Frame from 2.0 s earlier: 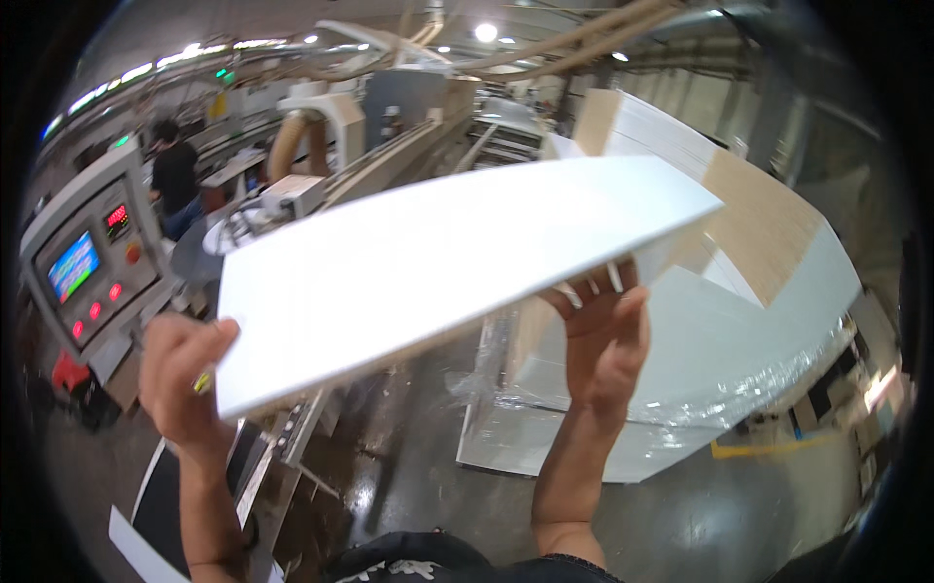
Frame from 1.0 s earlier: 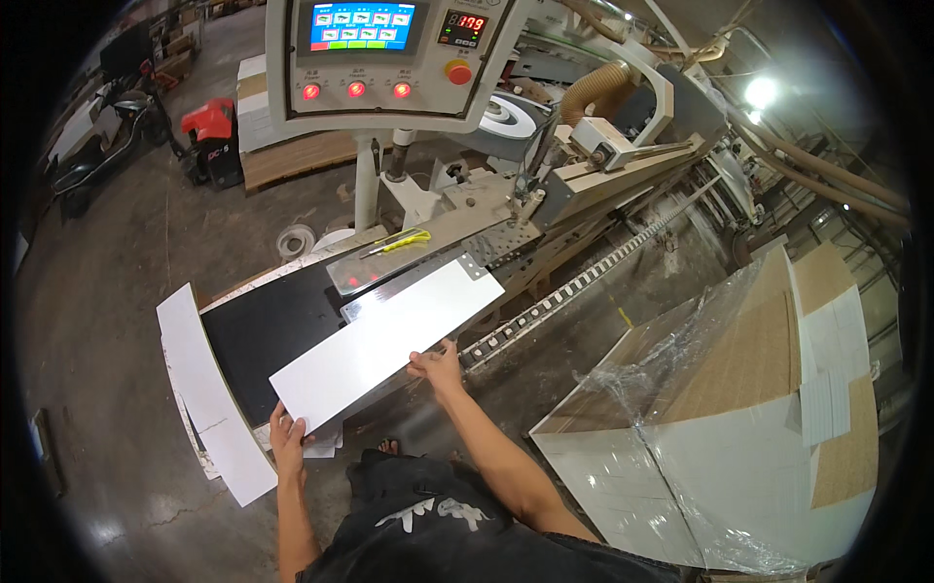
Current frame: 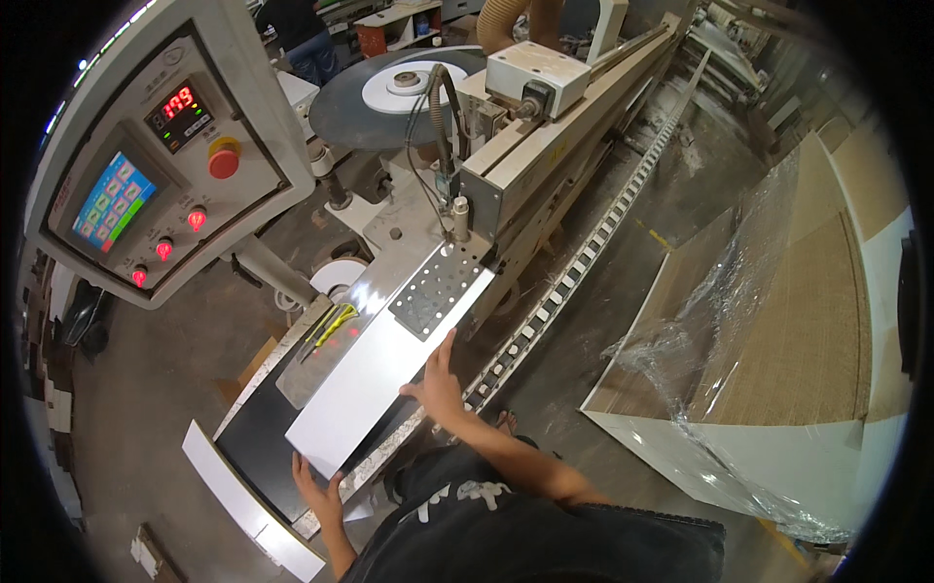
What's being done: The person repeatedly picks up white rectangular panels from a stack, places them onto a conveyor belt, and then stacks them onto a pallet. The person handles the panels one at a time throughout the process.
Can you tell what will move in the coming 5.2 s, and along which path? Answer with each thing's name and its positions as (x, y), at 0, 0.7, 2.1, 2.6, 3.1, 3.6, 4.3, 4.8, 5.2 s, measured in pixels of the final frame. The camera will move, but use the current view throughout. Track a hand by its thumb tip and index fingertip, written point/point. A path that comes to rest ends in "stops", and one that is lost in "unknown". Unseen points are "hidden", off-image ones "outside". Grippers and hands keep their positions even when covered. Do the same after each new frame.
white rectangular panel: (391, 357) (442, 299) hidden hidden hidden hidden hidden hidden hidden
white rectangular panel: hidden hidden hidden hidden hidden hidden (434, 487) (364, 420) (358, 395)
left hand: (341, 475)/(304, 454) (392, 401)/(355, 385) unknown
right hand: (402, 386)/(438, 344) (436, 337)/(446, 319) (678, 504)/(673, 484) (701, 511)/(689, 486) (742, 526)/(738, 492) unknown

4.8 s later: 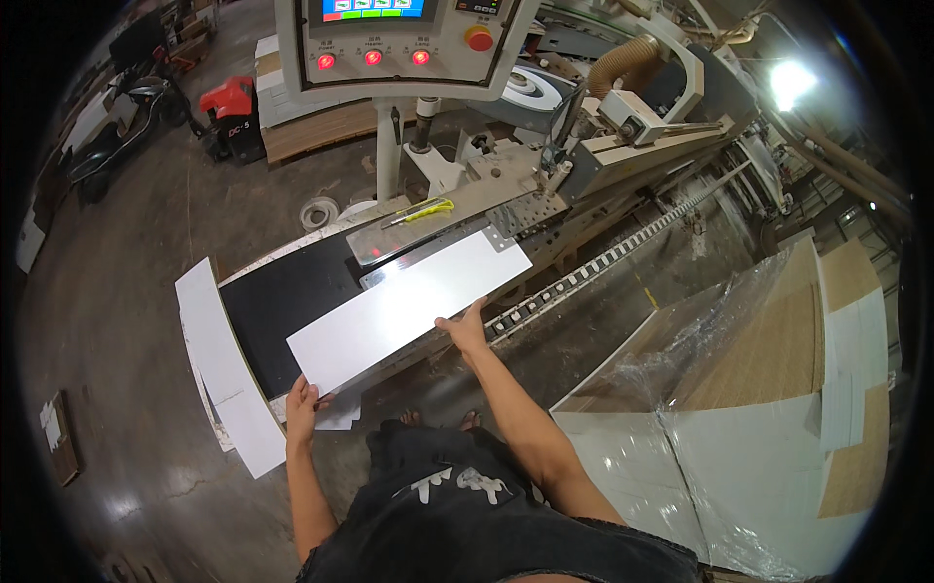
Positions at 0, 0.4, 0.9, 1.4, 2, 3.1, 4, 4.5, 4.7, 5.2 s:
white rectangular panel: (409, 308) (414, 282) (464, 258) (502, 239) (559, 225) hidden hidden hidden hidden hidden
white rectangular panel: hidden hidden hidden hidden hidden (858, 403) (796, 375) (507, 347) (435, 335) (409, 293)
left hand: (317, 385)/(309, 368) (329, 375)/(303, 350) (371, 350)/(345, 324) (434, 310)/(410, 286) (471, 301)/(464, 267) (846, 429)/(859, 412) (747, 400)/(787, 399) (371, 412)/(364, 389) (328, 415)/(318, 394) (331, 381)/(304, 358)
right hand: (434, 317)/(479, 296) (432, 302)/(486, 280) (472, 279)/(512, 265) (520, 251)/(543, 247) (543, 241)/(510, 247) (637, 446)/(617, 430) (852, 463)/(852, 425) (533, 365)/(535, 353) (459, 347)/(464, 340) (432, 308)/(483, 290)

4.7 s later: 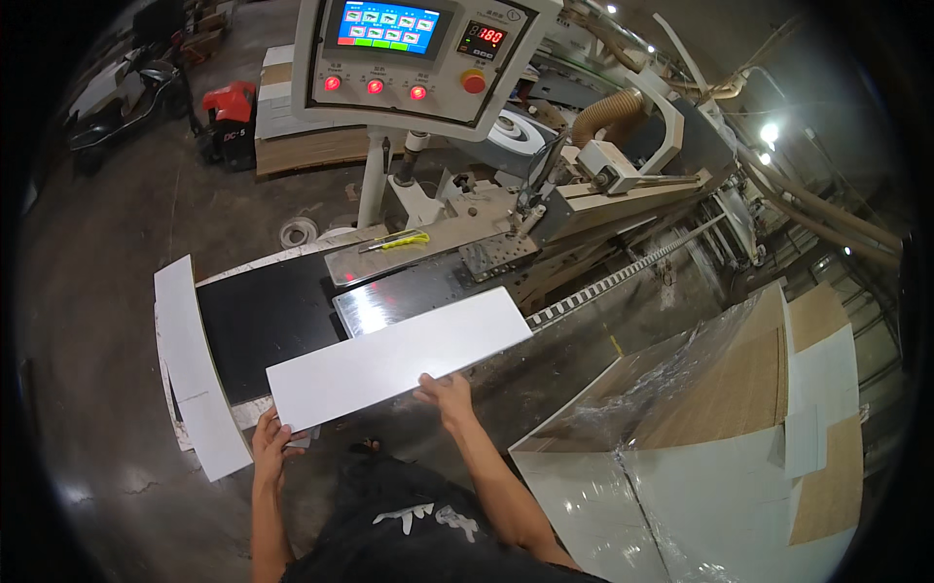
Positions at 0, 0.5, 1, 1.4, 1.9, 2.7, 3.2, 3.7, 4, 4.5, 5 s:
white rectangular panel: (400, 359) (378, 317) (410, 293) (452, 281) (473, 273) (588, 256) hidden hidden hidden hidden hidden
white rectangular panel: hidden hidden hidden hidden hidden (817, 419) (817, 419) (818, 424) (821, 429) (818, 416) (799, 378)
left hand: (289, 426)/(281, 405) (295, 394)/(270, 369) (299, 388)/(285, 364) (346, 356)/(329, 337) (410, 331)/(390, 312) (517, 332)/(524, 317) (796, 455)/(817, 432) (813, 458)/(821, 444) (817, 459)/(823, 448) (816, 429)/(822, 412) (790, 364)/(816, 380)
right hand: (422, 373)/(428, 368) (399, 335)/(450, 322) (413, 322)/(458, 310) (446, 305)/(484, 295) (487, 298)/(485, 303) (495, 342)/(494, 339) (560, 493)/(555, 485) (553, 501)/(546, 494) (608, 483)/(598, 474) (614, 501)/(609, 491) (781, 481)/(777, 447)

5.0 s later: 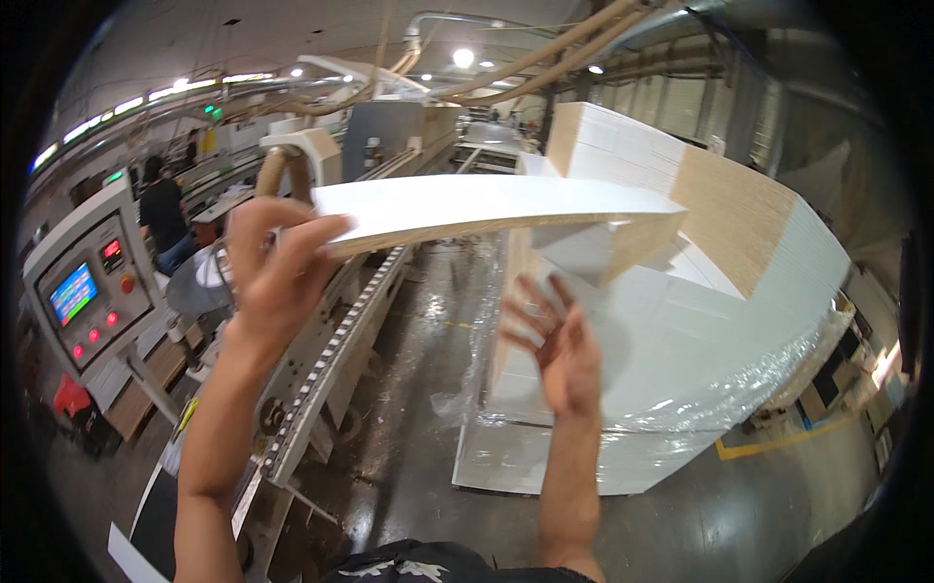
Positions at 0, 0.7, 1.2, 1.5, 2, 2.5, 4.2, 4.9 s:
white rectangular panel: (496, 204) (265, 493) (241, 489) (231, 472) (239, 434) (252, 414) hidden hidden
white rectangular panel: hidden hidden hidden hidden hidden hidden (588, 187) (598, 220)
left hand: (325, 242)/(342, 217) outside/(224, 580) (223, 576)/(206, 570) (225, 567)/(199, 558) (225, 528)/(201, 514) (229, 491)/(208, 488) (547, 254)/(557, 212) (510, 241)/(527, 224)
right hand: (583, 302)/(544, 280) (286, 474)/(287, 458) (261, 468)/(281, 437) (251, 453)/(272, 420) (260, 416)/(280, 386) (327, 308)/(323, 299) (408, 459)/(422, 441) (533, 496)/(520, 458)

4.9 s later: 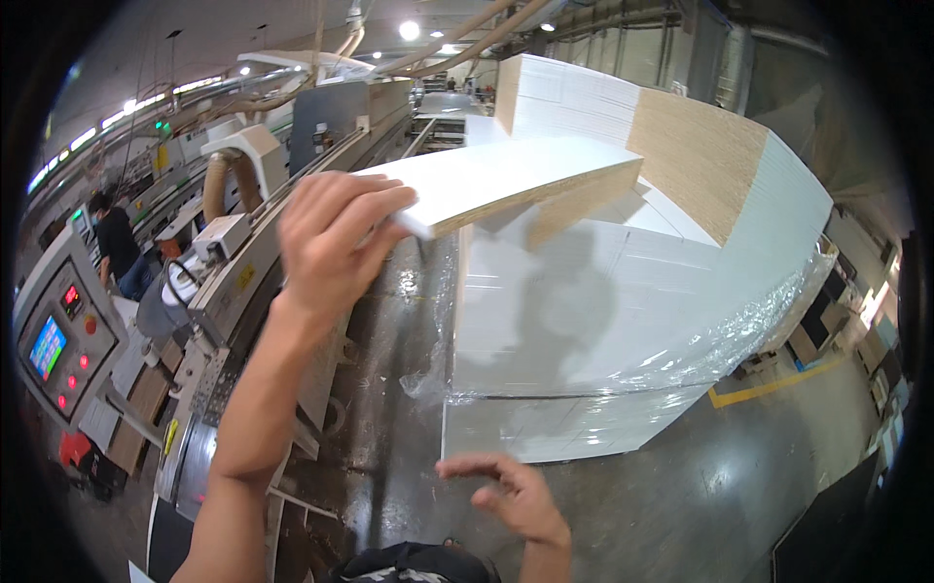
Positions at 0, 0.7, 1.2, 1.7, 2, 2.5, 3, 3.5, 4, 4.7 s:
white rectangular panel: (504, 175) (243, 458) (222, 513) (205, 482) (208, 465) (216, 437) (224, 401) (230, 356) (230, 356) hidden
white rectangular panel: hidden hidden hidden hidden hidden hidden hidden hidden (193, 269) (554, 165)
left hand: (397, 217)/(407, 195) (199, 566)/(195, 552) outside (222, 580)/(206, 579) (222, 571)/(205, 567) (221, 522)/(203, 519) (207, 463)/(194, 457) unknown
right hand: (472, 494)/(457, 451) (277, 480)/(275, 441) (238, 506)/(252, 475) (224, 500)/(237, 450) (223, 483)/(241, 444) (235, 436)/(251, 397) (221, 421)/(224, 449) (258, 396)/(262, 413) (422, 448)/(402, 449) (560, 484)/(540, 476)

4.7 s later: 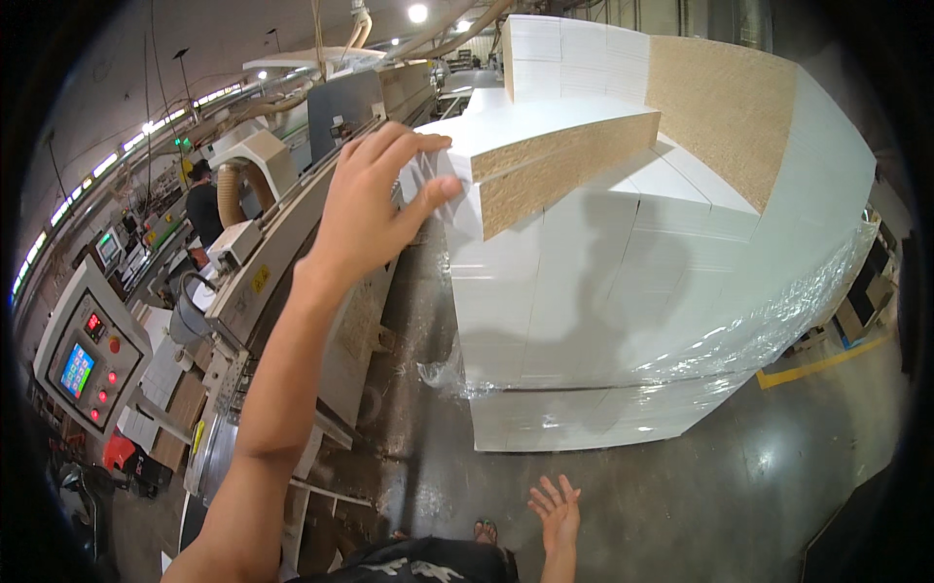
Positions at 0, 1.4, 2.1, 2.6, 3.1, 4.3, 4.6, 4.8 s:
white rectangular panel: (537, 125) (262, 491) (238, 490) (234, 470) (245, 440) hidden hidden hidden
left hand: (460, 184)/(441, 144) (244, 580)/(239, 570) (245, 571)/(230, 567) (246, 563)/(228, 560) (248, 518)/(228, 514) (249, 429)/(245, 411) (352, 319)/(350, 279) (416, 201)/(411, 150)
right hand: (579, 488)/(561, 476) (282, 497)/(281, 488) (254, 491)/(270, 452) (245, 478)/(265, 441) (264, 433)/(276, 395) (325, 424)/(315, 425) (460, 464)/(437, 453) (538, 477)/(510, 463)

